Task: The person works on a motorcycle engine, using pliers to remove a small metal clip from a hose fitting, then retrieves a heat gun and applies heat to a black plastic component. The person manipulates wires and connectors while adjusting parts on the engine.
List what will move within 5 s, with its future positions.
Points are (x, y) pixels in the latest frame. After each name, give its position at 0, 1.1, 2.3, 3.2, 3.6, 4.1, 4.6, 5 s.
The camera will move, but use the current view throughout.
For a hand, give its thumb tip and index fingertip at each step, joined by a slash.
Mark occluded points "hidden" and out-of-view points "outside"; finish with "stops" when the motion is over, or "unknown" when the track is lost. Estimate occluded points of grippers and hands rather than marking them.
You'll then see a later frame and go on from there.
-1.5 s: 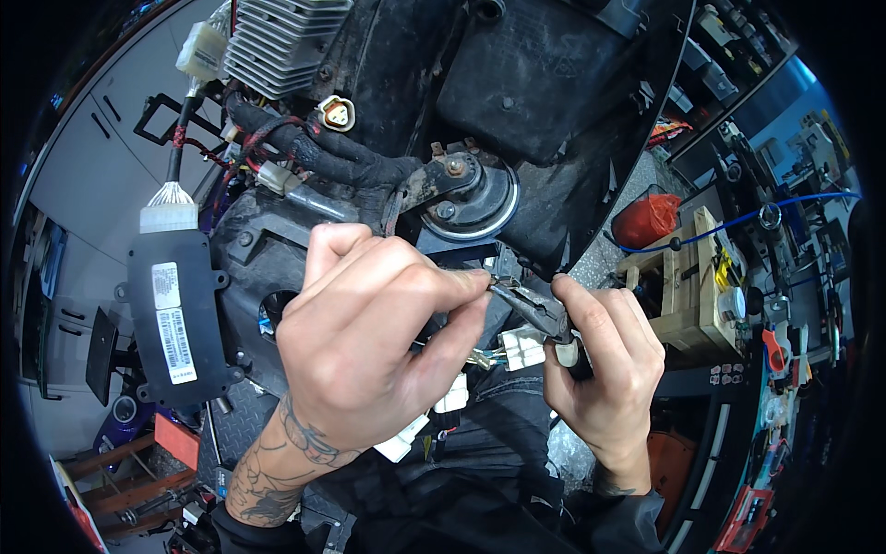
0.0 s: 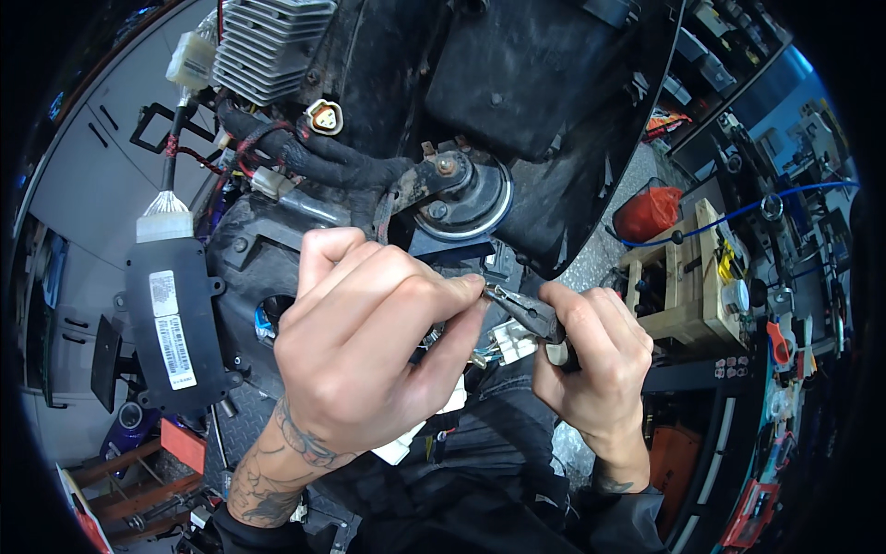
needle-nose pliers with grey and white handles: (537, 317) (535, 291) (602, 215) (605, 206) (609, 194) (615, 197) (553, 309) (537, 310)
thin wire with metal spade terminal: (489, 291) (461, 254) (488, 271) (486, 266) (495, 258) (496, 263) (484, 247) (473, 251)
left hand: (457, 301)/(460, 299) (437, 277)/(431, 274) (453, 293)/(465, 268) (458, 284)/(455, 277) (459, 277)/(455, 265) (468, 281)/(457, 267) (452, 278)/(442, 263) (447, 278)/(440, 264)
right hand: (552, 340)/(546, 288) (556, 336)/(574, 262) (501, 250)/(517, 214) (507, 239)/(513, 221) (519, 234)/(517, 217) (524, 239)/(525, 218) (558, 332)/(568, 300) (548, 336)/(549, 291)

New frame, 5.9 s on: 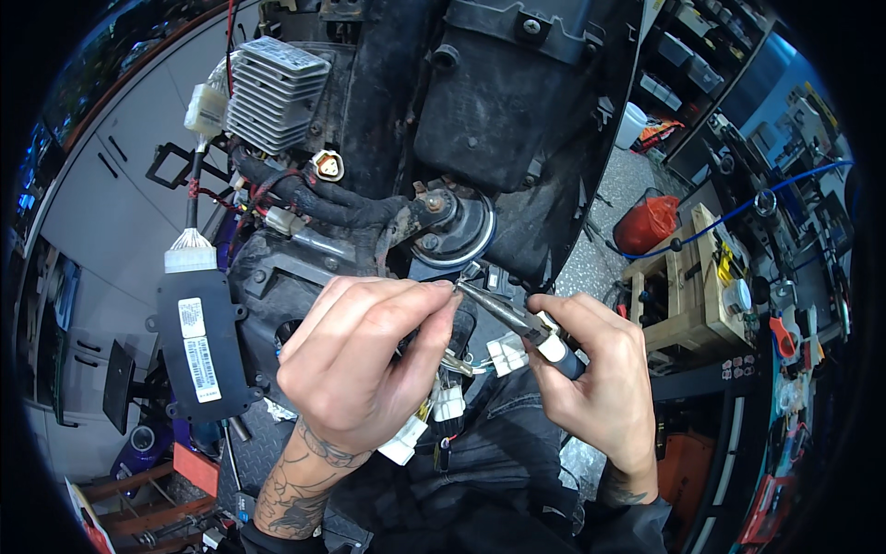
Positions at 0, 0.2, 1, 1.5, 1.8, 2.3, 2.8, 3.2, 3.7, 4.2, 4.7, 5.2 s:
needle-nose pliers with grey and white handles: (527, 325) (529, 326) (526, 309) (507, 265) (504, 274) (517, 284) (523, 285) (523, 299) (504, 292) (505, 289) (522, 259) (509, 249)
thin wire with metal spade terminal: (465, 276) (467, 275) (461, 269) (429, 282) (444, 287) (468, 303) (475, 305) (472, 275) (464, 264) (464, 274) (486, 241) (469, 240)
left hand: (441, 300)/(438, 287) (442, 299)/(442, 287) (439, 298)/(435, 282) (403, 302)/(410, 277) (415, 309)/(418, 282) (429, 324)/(431, 300) (431, 324)/(432, 302) (434, 299)/(420, 284) (437, 288)/(435, 276) (436, 287)/(431, 279) (508, 461)/(478, 396) (445, 254)/(447, 246)
right hand: (538, 355)/(537, 306) (541, 349)/(540, 310) (527, 331)/(527, 297) (535, 273)/(515, 216) (525, 276)/(501, 223) (504, 264)/(519, 247) (517, 266)/(519, 233) (526, 324)/(532, 271) (512, 323)/(522, 275) (514, 317)/(526, 281) (495, 294)/(520, 291) (507, 289)/(512, 259)

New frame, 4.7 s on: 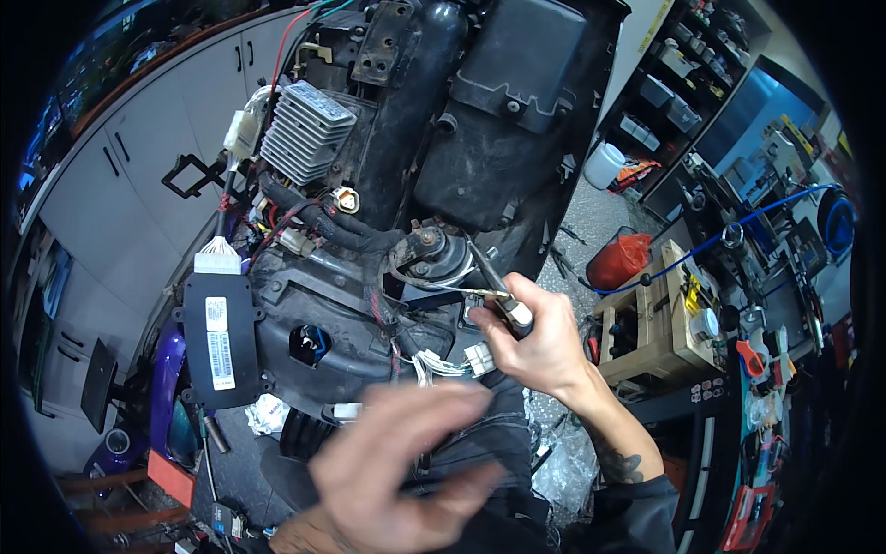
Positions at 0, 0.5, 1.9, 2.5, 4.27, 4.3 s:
needle-nose pliers with grey and white handles: (497, 285) (486, 277) (489, 306) (494, 308) (486, 316) (485, 316)
thin wire with metal spade terminal: (468, 270) (454, 268) (441, 299) stops
left hand: (486, 432)/(464, 371) (437, 276)/(438, 271) (424, 309)/(429, 295) (413, 310)/(418, 294) (421, 308)/(417, 293) (420, 308)/(415, 293)
right hand: (474, 314)/(494, 311) (484, 309)/(489, 285) (504, 311)/(500, 280) (513, 322)/(506, 270) (487, 335)/(498, 276) (483, 339)/(497, 276)

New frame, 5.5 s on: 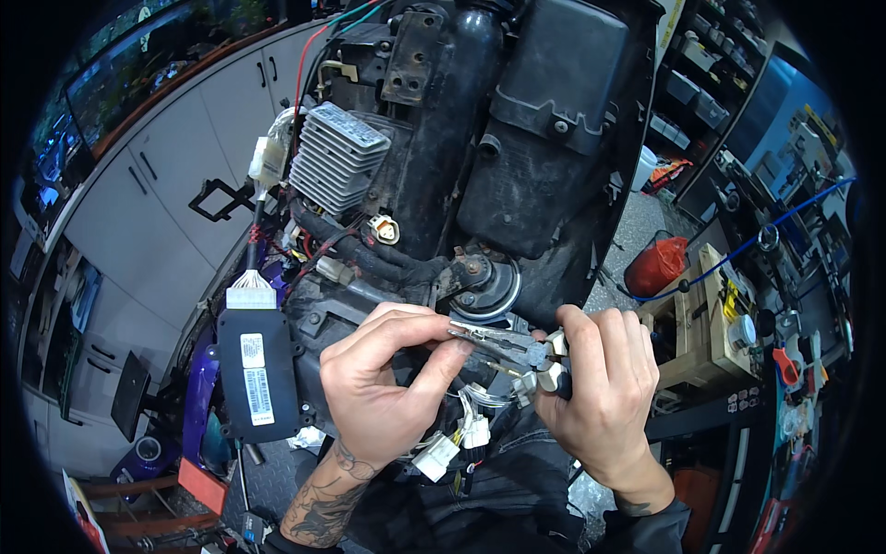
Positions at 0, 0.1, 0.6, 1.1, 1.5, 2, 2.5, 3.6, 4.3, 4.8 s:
needle-nose pliers with grey and white handles: (533, 353) (532, 352) (516, 319) (546, 317) (555, 284) (534, 263) (526, 270) (519, 269) (522, 275) (529, 277)
thin wire with metal spade terminal: (468, 332) (467, 333) (467, 312) (431, 237) (436, 227) (434, 239) (431, 251) (446, 235) (449, 243) hidden
left hand: (461, 344)/(450, 324) (463, 345)/(451, 324) (469, 335)/(461, 310) (421, 269)/(422, 255) (427, 235)/(421, 225) (420, 252)/(419, 238) (420, 265)/(407, 257) (430, 241)/(419, 239) (415, 249)/(437, 235) (407, 261)/(432, 238)
right hand: (548, 344)/(566, 320) (544, 339)/(563, 324) (518, 309)/(544, 312) (547, 347)/(565, 295) (528, 320)/(541, 294) (478, 290)/(496, 274) (460, 296)/(477, 275) (462, 293)/(474, 259) (463, 306)/(472, 266) (473, 305)/(484, 268)

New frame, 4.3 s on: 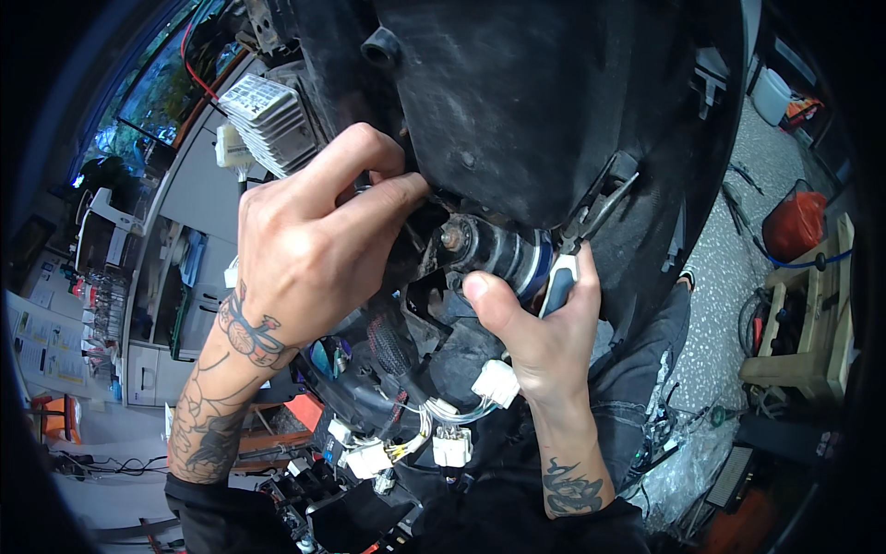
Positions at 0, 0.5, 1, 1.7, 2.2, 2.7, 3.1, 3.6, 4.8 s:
needle-nose pliers with grey and white handles: (574, 235) (582, 241) (583, 246) (574, 233) (574, 235) (579, 237) (616, 307) (528, 225) (417, 229)
thin wire with metal spade terminal: (432, 195) hidden hidden hidden hidden hidden (428, 191) (428, 191) (406, 199)
round black horn with silver rim: (501, 256) (503, 255) (501, 258) (498, 251) (495, 251) (487, 249) (466, 263) stops
left hand: (396, 207)/(415, 186) (387, 223)/(410, 191) (393, 230)/(408, 186) (396, 211)/(404, 180) (404, 210)/(409, 180) (409, 201)/(413, 172) (444, 303)/(405, 260) (429, 262)/(359, 215) (403, 242)/(370, 153)
right hand: (463, 284)/(505, 217) (476, 284)/(520, 221) (470, 293)/(520, 224) (469, 278)/(514, 224) (472, 276)/(517, 223) (482, 276)/(523, 217) (565, 316)/(599, 250) (564, 304)/(551, 206) (414, 249)/(503, 242)

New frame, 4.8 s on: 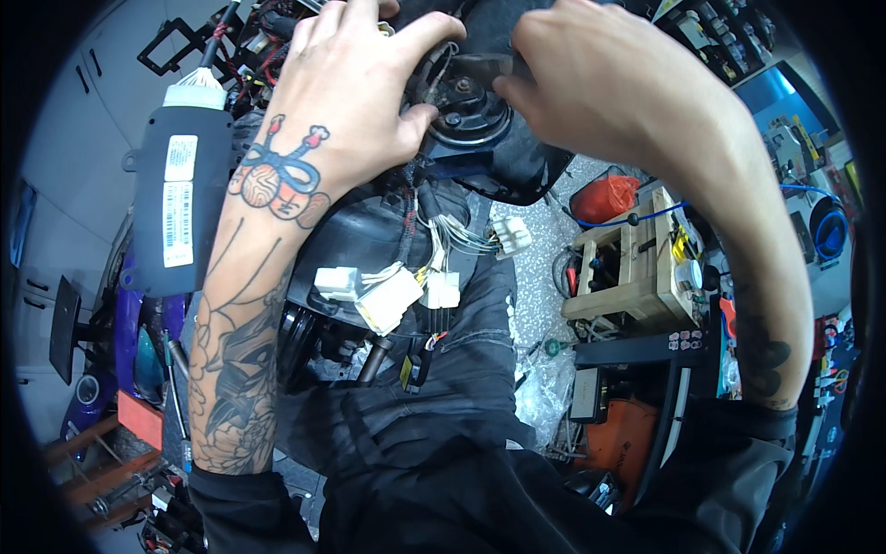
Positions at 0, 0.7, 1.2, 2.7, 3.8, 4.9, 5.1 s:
needle-nose pliers with grey and white handles: (496, 68) (477, 50) hidden (476, 79) (519, 138) (499, 131) (500, 129)
round black horn with silver rim: (469, 111) (469, 111) (469, 111) (469, 111) (469, 111) (489, 118) (490, 117)
left hand: (394, 101)/(421, 25) (391, 113)/(418, 26) (395, 117)/(415, 37) (413, 113)/(427, 65) (418, 107)/(419, 93) (431, 75)/(439, 64) (428, 74)/(434, 63)
right hand: (510, 72)/(550, 84) (526, 67)/(537, 53) (535, 75)/(550, 64) (521, 134)/(534, 132) (473, 157)/(504, 142) (432, 136)/(459, 120) (432, 136)/(455, 119)

